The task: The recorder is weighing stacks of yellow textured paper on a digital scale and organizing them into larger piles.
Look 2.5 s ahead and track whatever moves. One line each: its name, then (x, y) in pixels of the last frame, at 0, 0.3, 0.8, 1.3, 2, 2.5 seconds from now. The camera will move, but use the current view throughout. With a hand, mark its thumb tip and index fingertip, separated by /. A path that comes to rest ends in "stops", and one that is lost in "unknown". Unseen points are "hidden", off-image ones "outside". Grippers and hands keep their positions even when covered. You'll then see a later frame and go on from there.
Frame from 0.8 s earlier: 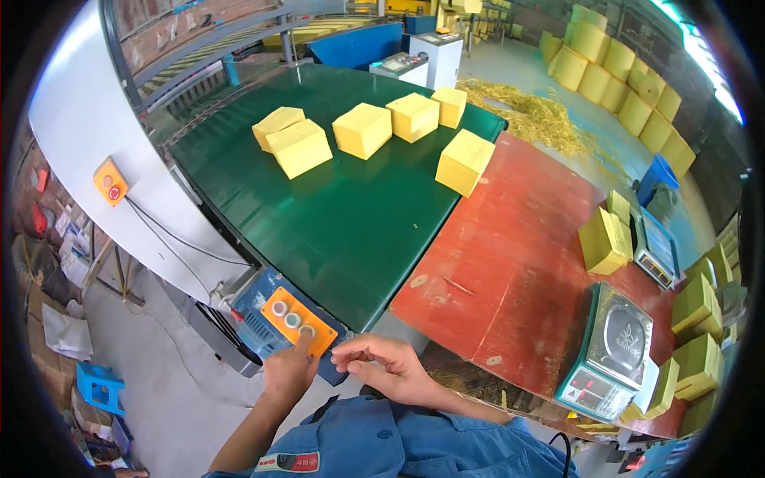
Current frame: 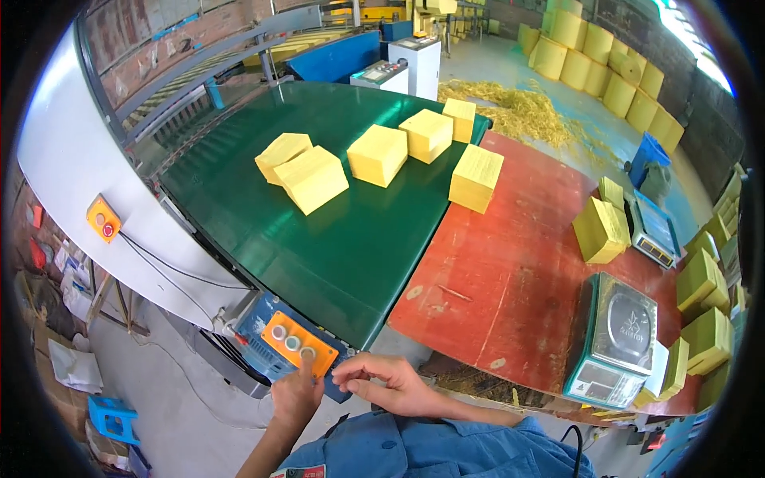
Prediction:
right hand: (350, 385)/(336, 375) (347, 387)/(332, 377) (333, 381)/(320, 371) (328, 379)/(316, 370) (316, 379)/(303, 362) (320, 379)/(307, 363)

